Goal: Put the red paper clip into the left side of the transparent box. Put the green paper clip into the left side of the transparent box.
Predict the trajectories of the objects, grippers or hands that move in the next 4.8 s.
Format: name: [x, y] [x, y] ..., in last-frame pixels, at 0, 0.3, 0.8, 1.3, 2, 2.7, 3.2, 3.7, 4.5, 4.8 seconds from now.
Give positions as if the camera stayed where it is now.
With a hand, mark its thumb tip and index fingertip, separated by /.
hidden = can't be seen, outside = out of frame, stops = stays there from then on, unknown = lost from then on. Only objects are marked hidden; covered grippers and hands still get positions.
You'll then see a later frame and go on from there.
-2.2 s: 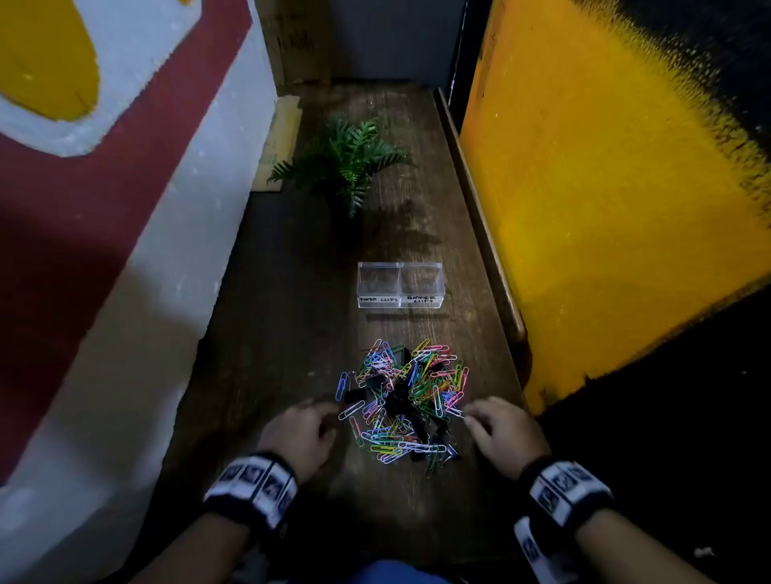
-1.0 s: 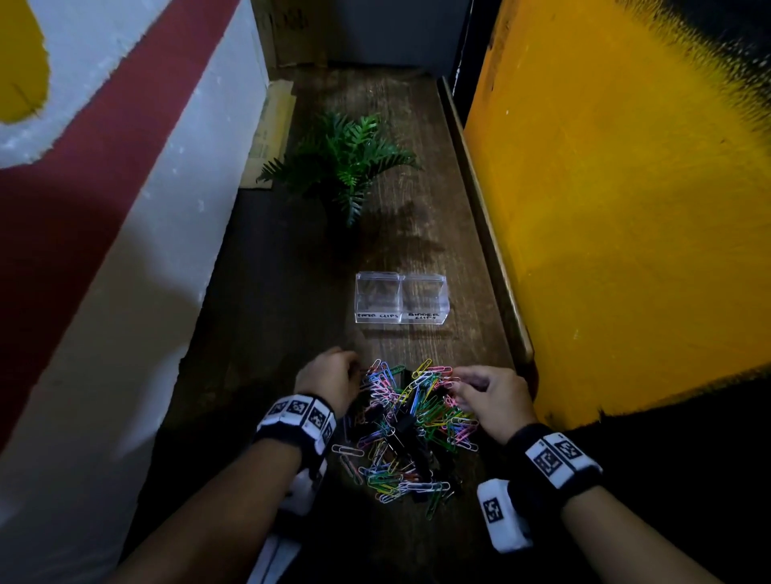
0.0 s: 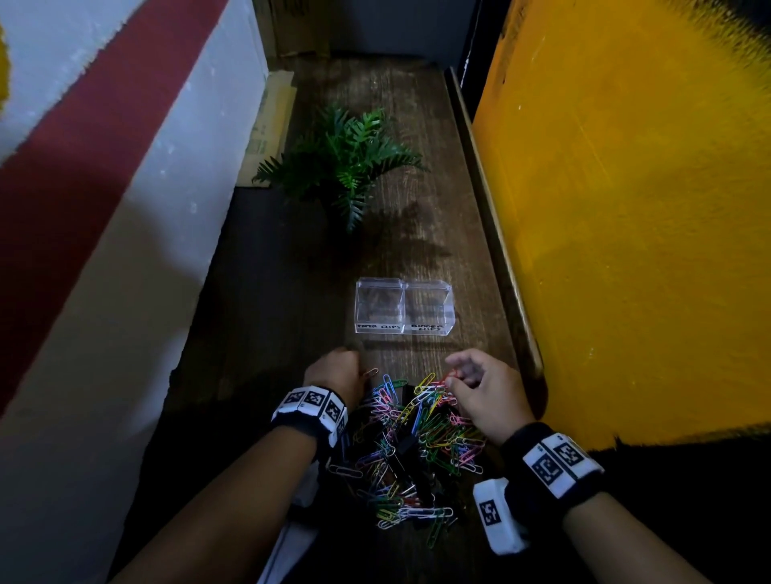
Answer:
red paper clip: [452, 377] [447, 372] [411, 315] [372, 317] [372, 317] [372, 317] [372, 317] [372, 317] [372, 317] hidden
pale pink paper clip: [370, 374] [368, 374] [381, 303] [386, 315] stops
green paper clip: hidden hidden hidden [433, 534] [438, 535] [448, 554] [453, 567] [465, 557] hidden hidden
pink paper clip: hidden hidden hidden hidden hidden [339, 522] [339, 522] [341, 514] [364, 390] [374, 299]
left hand: [366, 375]/[358, 373] [358, 382]/[357, 367] [373, 308]/[379, 308] [351, 388]/[360, 383] [355, 533]/[367, 504] [336, 537]/[329, 526] [319, 510]/[319, 513] [349, 524]/[344, 510] [360, 405]/[361, 405] [371, 305]/[371, 304]
right hand: [446, 380]/[445, 364] [442, 375]/[439, 361] [414, 314]/[414, 305] [395, 307]/[398, 308] [448, 579]/[424, 537] outside [461, 577]/[448, 556] outside/[455, 560] [435, 414]/[426, 411] [405, 327]/[395, 326]

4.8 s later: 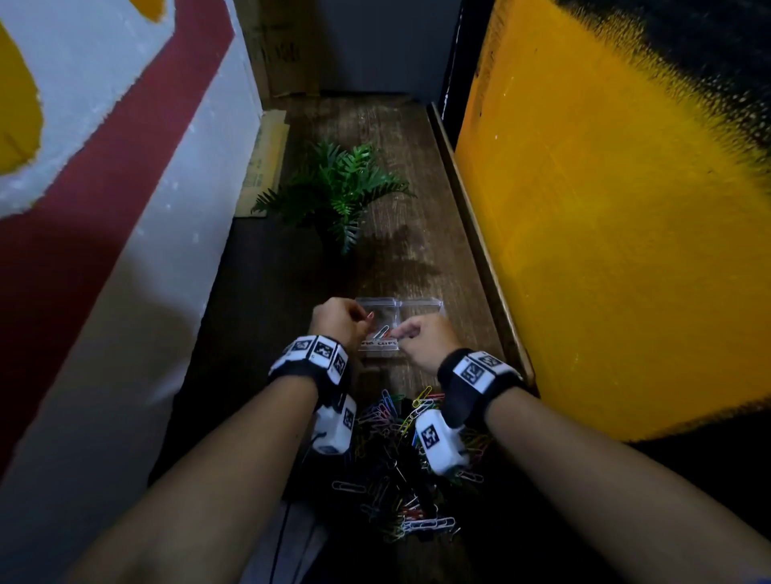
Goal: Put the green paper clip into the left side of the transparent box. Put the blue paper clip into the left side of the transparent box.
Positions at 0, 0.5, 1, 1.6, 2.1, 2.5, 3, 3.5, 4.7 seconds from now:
pink paper clip: [370, 317] [372, 334] [375, 351] [375, 351] [375, 351] [375, 351] [375, 351] [375, 351] hidden
white paper clip: [349, 486] [349, 486] [348, 502] [334, 521] hidden hidden hidden hidden hidden
blue paper clip: [347, 461] [347, 461] [347, 461] [347, 461] [347, 461] [343, 452] [343, 451] [333, 466] [353, 349]
white paper clip: hidden hidden [434, 525] [439, 539] [434, 565] [477, 556] [496, 444] [475, 393] hidden
left hand: [368, 322]/[368, 321] [337, 403]/[351, 391] [341, 545]/[353, 513] [328, 521]/[327, 525] [335, 469]/[343, 465] [348, 453]/[343, 454] [343, 454]/[335, 463] [325, 467]/[322, 472] [358, 358]/[355, 349]
right hand: [400, 341]/[391, 341] [403, 338]/[390, 328] [452, 518]/[437, 509] [454, 561]/[454, 552] outside/[454, 580] outside/[471, 580] [491, 468]/[482, 462] [471, 408]/[468, 412] [433, 364]/[435, 368]

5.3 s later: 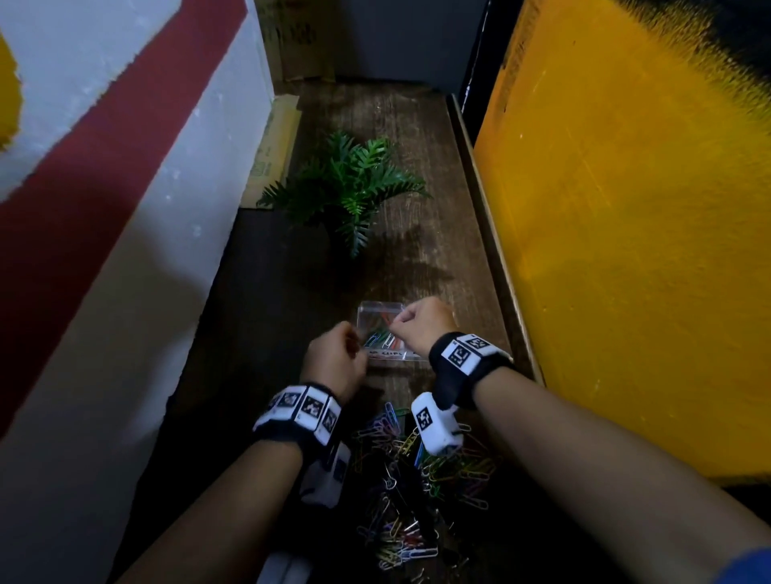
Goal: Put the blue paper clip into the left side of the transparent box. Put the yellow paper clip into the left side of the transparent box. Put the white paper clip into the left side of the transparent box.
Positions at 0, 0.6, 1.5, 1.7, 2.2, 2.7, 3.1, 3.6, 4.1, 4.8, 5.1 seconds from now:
orange paper clip: [389, 320] [380, 345] hidden hidden hidden hidden hidden hidden hidden hidden hidden
yellow paper clip: hidden hidden [371, 562] [364, 583] outside outside outside [354, 583] [385, 331] [387, 367] [387, 367]
white paper clip: hidden hidden [430, 543] [429, 543] [425, 560] outside outside outside [440, 568] [423, 568] [405, 388]
left hand: [366, 352]/[364, 344] [378, 561]/[392, 523] outside outside outside outside outside [347, 582]/outside [382, 333]/[382, 328] [337, 455]/[346, 444] outside/[341, 576]
right hand: [398, 327]/[400, 335] [442, 493]/[433, 483] outside/[441, 568] outside/[426, 563] outside/[435, 578] outside outside/[424, 571] outside outside [429, 565]/[433, 566] [412, 387]/[402, 385]

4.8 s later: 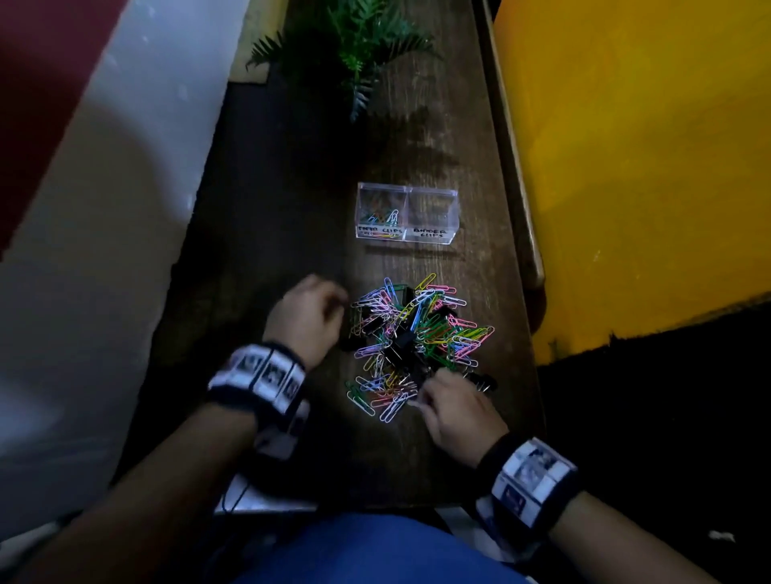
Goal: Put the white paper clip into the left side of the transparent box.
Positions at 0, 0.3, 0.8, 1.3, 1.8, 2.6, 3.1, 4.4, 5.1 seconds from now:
white paper clip: [414, 403] [406, 247] [376, 215] stops
green paper clip: [358, 394] [358, 394] [348, 394] [339, 395] [330, 396] [325, 415] [335, 417] [355, 294] hidden
white paper clip: [361, 403] [361, 403] [361, 404] [360, 404] [339, 390] [337, 411] [339, 411] [358, 292] hidden
white paper clip: hidden hidden hidden hidden [401, 408] [420, 412] [420, 412] [418, 381] [389, 210]
white paper clip: hidden hidden hidden hidden [392, 412] [404, 433] stops
white paper clip: hidden hidden hidden hidden hidden [411, 451] [432, 417] [431, 427] [431, 427]
left hand: [338, 314]/[346, 304] [332, 437]/[342, 413] [357, 448]/[369, 414] [340, 431]/[357, 401] [313, 431]/[319, 410] [323, 423]/[329, 406] [330, 424]/[330, 421] [358, 301]/[356, 297] [353, 334]/[360, 323]
right hand: [420, 403]/[423, 405] [411, 250]/[401, 246] [405, 238]/[381, 220] [418, 447]/[394, 413] [424, 462]/[401, 422] [426, 457]/[430, 454] [445, 430]/[421, 408] [420, 382]/[422, 391] [398, 210]/[402, 218]

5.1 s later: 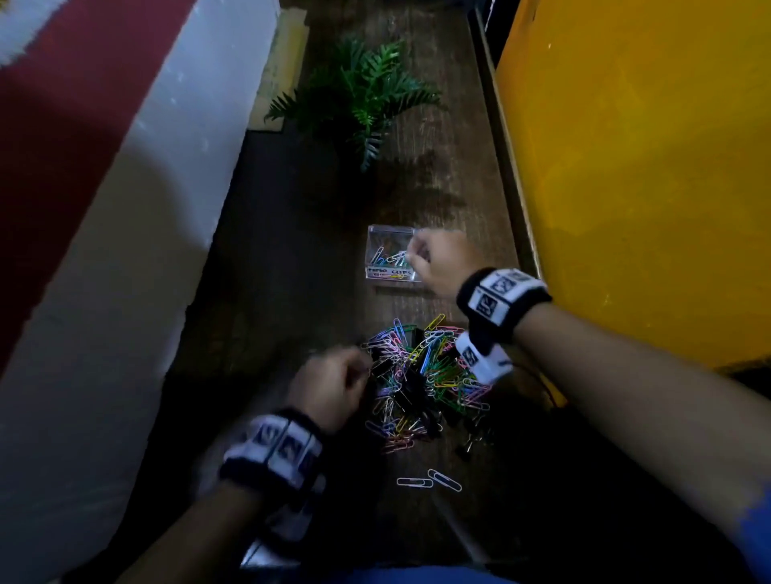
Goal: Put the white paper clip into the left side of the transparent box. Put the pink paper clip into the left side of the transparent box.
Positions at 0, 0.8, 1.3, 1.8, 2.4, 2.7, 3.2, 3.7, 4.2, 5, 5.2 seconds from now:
white paper clip: [414, 483] [416, 485] [405, 462] [406, 417] [388, 268] [399, 229] [387, 256] [387, 256] hidden hidden hidden
white paper clip: [445, 480] [445, 480] [437, 485] [416, 419] [391, 272] [393, 229] [390, 261] [390, 261] hidden hidden hidden
left hand: [363, 378]/[370, 367] [393, 494]/[390, 491] [384, 470]/[392, 472] [418, 435]/[414, 446] [395, 272]/[392, 294] [401, 237]/[397, 242] [412, 410]/[423, 373] [397, 379]/[409, 360] [368, 338]/[382, 323] [361, 314]/[382, 301] [361, 310]/[367, 303]
right hand: [408, 256]/[411, 263] [449, 455]/[446, 448] [451, 486]/[438, 474] [420, 433]/[416, 434] [444, 359]/[445, 349] [489, 400]/[486, 391] [443, 429]/[444, 389] [452, 412]/[458, 421] [451, 320]/[440, 317] [454, 314]/[453, 315] [453, 315]/[453, 317]

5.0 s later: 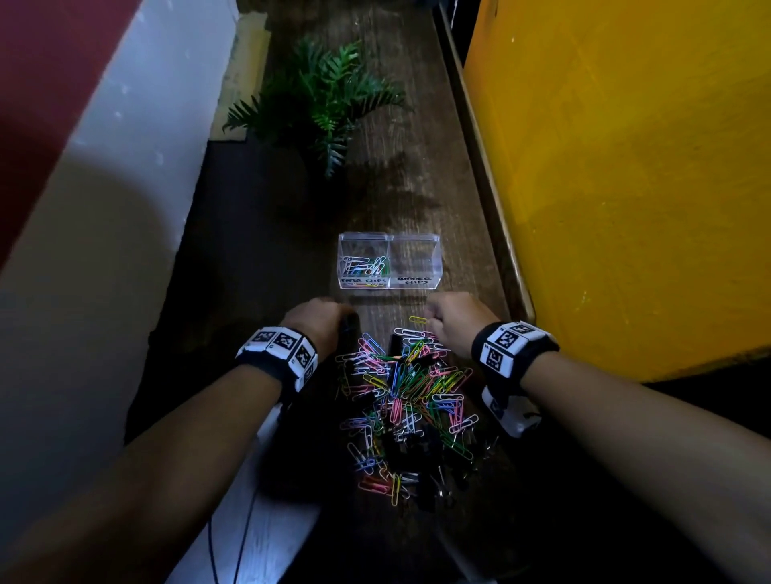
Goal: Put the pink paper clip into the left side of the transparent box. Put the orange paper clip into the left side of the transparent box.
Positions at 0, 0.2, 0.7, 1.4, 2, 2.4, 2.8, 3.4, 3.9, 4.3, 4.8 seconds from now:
yellow paper clip: [419, 320] [418, 320] [407, 307] [362, 269] [362, 269] [362, 269] [362, 269] [362, 269] [362, 269] hidden hidden
blue paper clip: [349, 323] [350, 318] [351, 305] [373, 269] [373, 269] [373, 269] [373, 269] [373, 269] [373, 269] hidden hidden
yellow-orange paper clip: [395, 489] [395, 489] [395, 489] [395, 489] [402, 486] [392, 504] [382, 526] [379, 527] [370, 521] stops
left hand: [335, 328]/[357, 312] [335, 323]/[342, 315] [347, 316]/[344, 305] [340, 366]/[347, 357] [393, 483]/[383, 478] [385, 483]/[386, 466] [367, 531]/[357, 515] [369, 524]/[354, 525] [358, 521]/[346, 528] [359, 530]/[350, 521] [345, 523]/[343, 517]
right hand: [431, 321]/[430, 323] [429, 323]/[429, 325] [416, 321]/[411, 317] [383, 266]/[376, 258] [422, 520]/[417, 502] [430, 475]/[422, 449] [411, 525]/[404, 505] [419, 521]/[428, 512] [432, 498]/[432, 485] [351, 461]/[361, 448] [352, 457]/[353, 445]

